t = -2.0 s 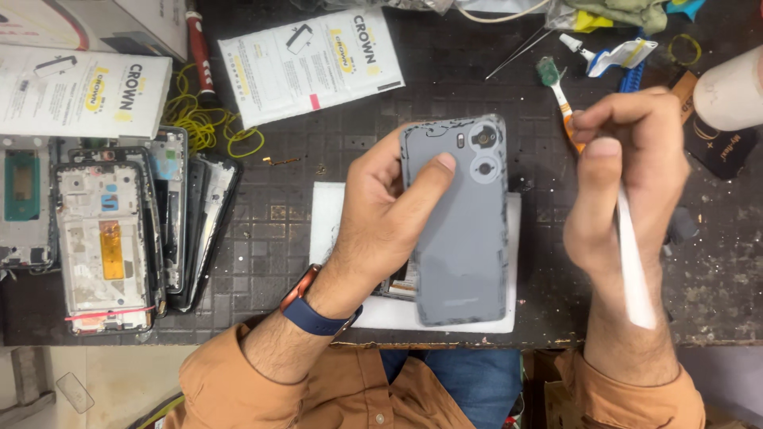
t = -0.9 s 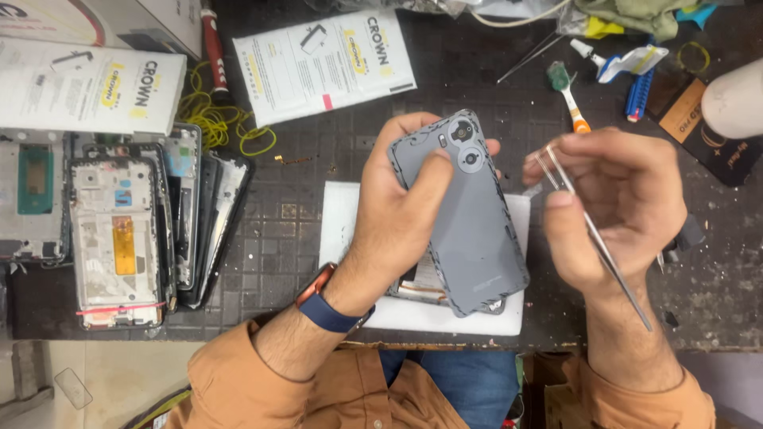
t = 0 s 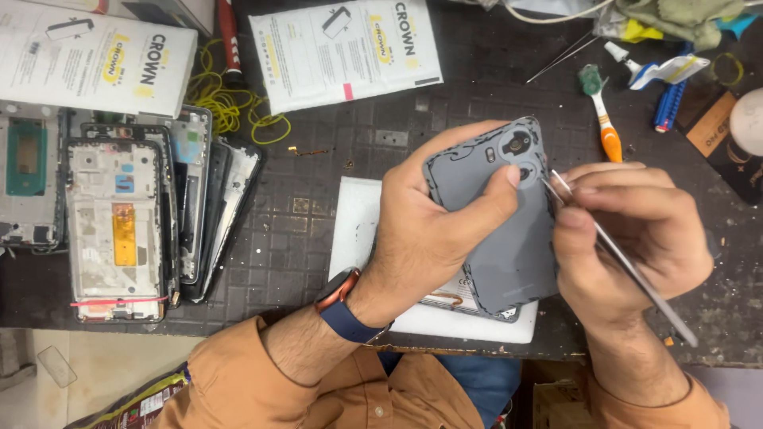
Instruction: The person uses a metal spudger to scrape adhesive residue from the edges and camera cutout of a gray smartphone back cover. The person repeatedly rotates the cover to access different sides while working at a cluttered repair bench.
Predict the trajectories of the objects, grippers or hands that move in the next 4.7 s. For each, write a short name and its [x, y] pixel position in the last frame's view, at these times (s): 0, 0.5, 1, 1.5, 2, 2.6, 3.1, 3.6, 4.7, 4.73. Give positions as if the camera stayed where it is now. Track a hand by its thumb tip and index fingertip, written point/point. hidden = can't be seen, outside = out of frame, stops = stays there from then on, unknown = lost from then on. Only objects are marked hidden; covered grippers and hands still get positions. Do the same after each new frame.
gray smartphone back cover: [498, 217] [500, 216] [500, 222] [511, 231] [515, 236] [508, 241] [508, 244] [509, 243] [505, 250] [502, 250]
long metal tweezers: [618, 253] [602, 267] [595, 274] [659, 275] [636, 284] [637, 276] [611, 272] [629, 266] [633, 260] [643, 257]
left hand: [512, 182]/[510, 135] [518, 190]/[519, 144] [522, 199]/[522, 153] [531, 212]/[543, 171] [537, 237]/[562, 195] [544, 243]/[566, 204] [543, 239]/[562, 205] [542, 233]/[556, 197] [527, 223]/[536, 178] [526, 222]/[535, 176]
right hand: [568, 204]/[598, 199] [551, 203]/[588, 215] [547, 205]/[585, 217] [657, 226]/[631, 198] [566, 216]/[585, 215] [571, 220]/[585, 219] [566, 216]/[587, 226] [582, 216]/[584, 220] [602, 196]/[617, 213] [612, 194]/[621, 213]

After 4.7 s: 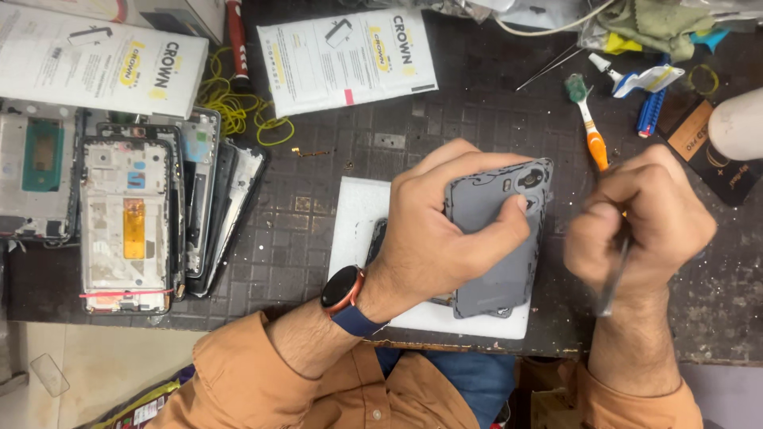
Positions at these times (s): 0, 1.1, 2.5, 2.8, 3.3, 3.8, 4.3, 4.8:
gray smartphone back cover: [495, 236] [501, 254] [500, 256] [498, 254] [496, 253] [498, 263] stops
long metal tweezers: [622, 244] [642, 244] [690, 194] [667, 210] [643, 209] [632, 236] [633, 233] [639, 223]
left hand: [516, 209]/[523, 168] [528, 232]/[549, 196] [518, 215]/[520, 191] [518, 212]/[522, 180] [515, 207]/[517, 179] [520, 213]/[523, 185] [518, 209]/[521, 182] [525, 214]/[527, 192]
right hand: [593, 187]/[602, 206] [572, 195]/[578, 197] [724, 204]/[673, 163] [655, 218]/[638, 178] [567, 199]/[610, 193] [551, 202]/[611, 199] [549, 207]/[602, 202] [567, 211]/[603, 198]

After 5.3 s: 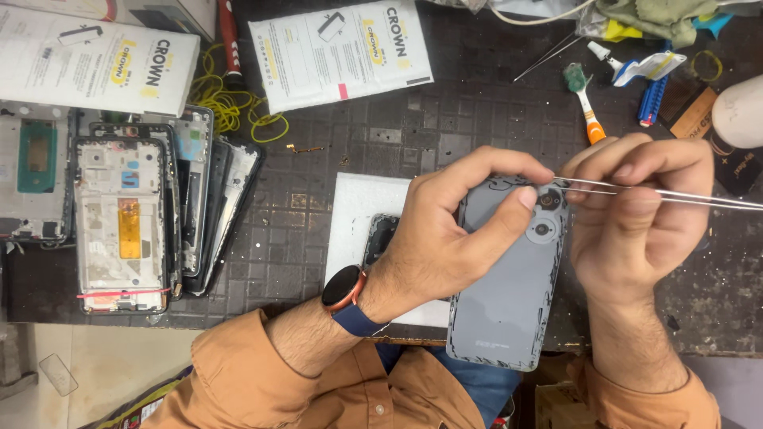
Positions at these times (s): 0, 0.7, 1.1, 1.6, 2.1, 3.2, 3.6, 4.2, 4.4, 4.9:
gray smartphone back cover: [505, 274] [497, 275] [497, 263] [545, 231] [597, 159] [528, 240] [551, 248] [558, 256] [562, 260] [576, 253]
long metal tweezers: [662, 195] [631, 213] [613, 145] [687, 130] outside [690, 109] [708, 115] [686, 120] [697, 121] [723, 133]
left hand: [528, 197]/[538, 181] [504, 180]/[500, 191] [492, 166]/[492, 181] [486, 172]/[488, 161] [602, 225]/[538, 117] [507, 233]/[524, 213] [505, 193]/[494, 204] [500, 208]/[485, 214] [502, 214]/[482, 217] [512, 198]/[508, 192]
right hand: [641, 203]/[629, 181] [702, 178]/[633, 198] [599, 191]/[586, 221] [591, 176]/[629, 198] [666, 140]/[664, 167] [578, 185]/[615, 182] [597, 202]/[641, 200] [593, 214]/[642, 204] [599, 214]/[647, 204] [621, 210]/[673, 196]

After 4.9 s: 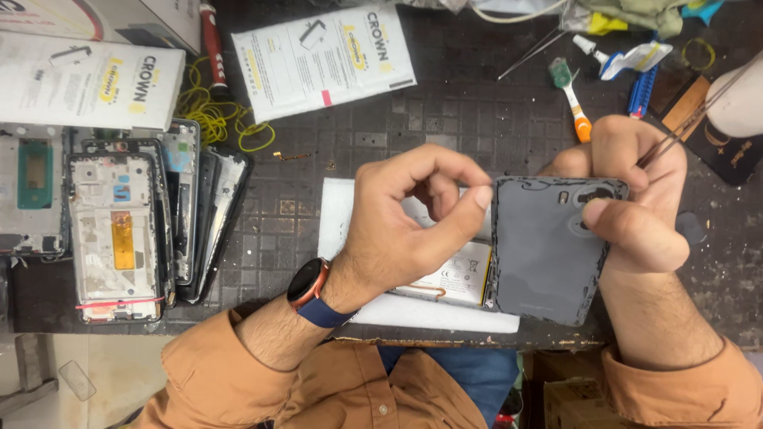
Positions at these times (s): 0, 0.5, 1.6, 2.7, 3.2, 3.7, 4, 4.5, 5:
gray smartphone back cover: [551, 250] [545, 249] [548, 279] [568, 292] [562, 285] [549, 282] [547, 279] [537, 278] [543, 265]
long metal tweezers: [691, 122] [688, 147] [668, 164] [733, 134] [724, 147] [709, 156] [709, 142] [707, 146] [715, 133]
left hand: [483, 196]/[479, 191] [483, 196]/[475, 190] [490, 220]/[476, 216] [504, 241]/[492, 237] [497, 229]/[497, 220] [493, 235]/[476, 237] [488, 227]/[474, 234] [482, 219]/[462, 230] [476, 241]/[452, 246]
right hand: [596, 204]/[648, 189] [587, 216]/[637, 213] [577, 236]/[626, 222] [622, 231]/[662, 219] [607, 235]/[658, 217] [593, 238]/[642, 230] [594, 231]/[641, 217] [586, 223]/[633, 222] [603, 213]/[648, 212]

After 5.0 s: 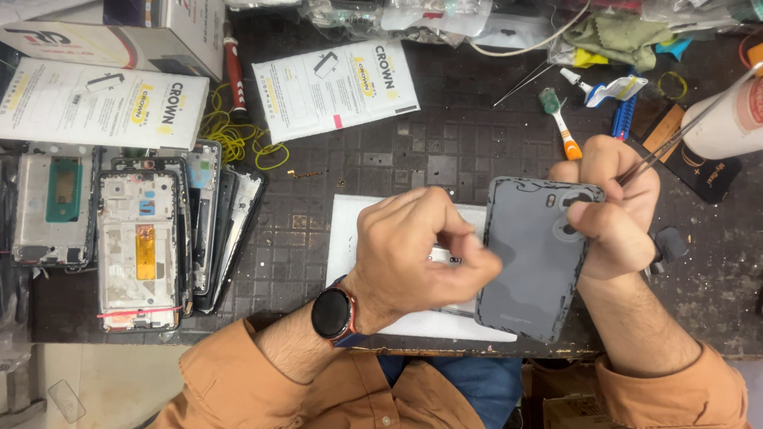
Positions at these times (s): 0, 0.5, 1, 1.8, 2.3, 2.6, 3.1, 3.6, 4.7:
gray smartphone back cover: [533, 260] [541, 265] [539, 263] [545, 275] [550, 274] [549, 282] [556, 288] [557, 303] [557, 310]
long metal tweezers: [674, 138] [679, 134] [677, 135] [614, 138] [611, 137] [617, 140] [610, 147] [613, 154] [626, 173]
left hand: [472, 233]/[451, 236] [448, 190]/[457, 226] [469, 177]/[472, 161] [493, 221]/[495, 206] [492, 225]/[496, 213] [491, 229]/[493, 217] [492, 243]/[478, 252] [481, 248]/[484, 241] [480, 265]/[471, 263]
right hand: [584, 210]/[623, 209] [588, 211]/[625, 210] [585, 215]/[623, 210] [560, 222]/[598, 205] [559, 224]/[596, 207] [565, 224]/[599, 206] [560, 238]/[595, 214] [559, 240]/[589, 222] [559, 252]/[598, 233]

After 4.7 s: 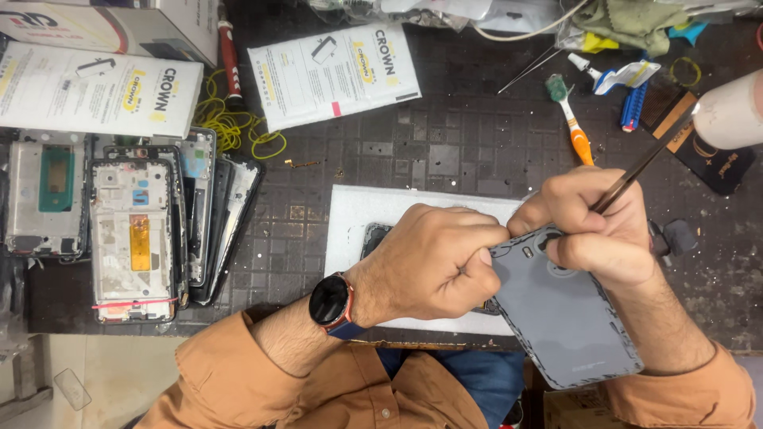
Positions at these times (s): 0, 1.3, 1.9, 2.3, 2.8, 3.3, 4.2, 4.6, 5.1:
gray smartphone back cover: [563, 307] [557, 307] [559, 307] [552, 297] [560, 289] [556, 277] [575, 293] [575, 293] [564, 295]
long metal tweezers: [638, 167] [617, 186] [619, 184] [657, 164] [671, 151] [670, 121] [680, 139] [664, 148] [638, 157]
left hand: [485, 260]/[475, 259] [470, 271]/[461, 265] [468, 274]/[469, 264] [463, 246]/[478, 239] [506, 230]/[496, 220] [512, 208]/[495, 203] [511, 246]/[489, 238] [490, 248]/[475, 255] [481, 249]/[465, 253]
right hand: [566, 248]/[607, 229] [555, 256]/[599, 240] [556, 255]/[599, 236] [573, 242]/[619, 223] [579, 233]/[620, 225] [581, 208]/[634, 204] [598, 230]/[644, 210] [588, 232]/[632, 222] [569, 239]/[615, 220]

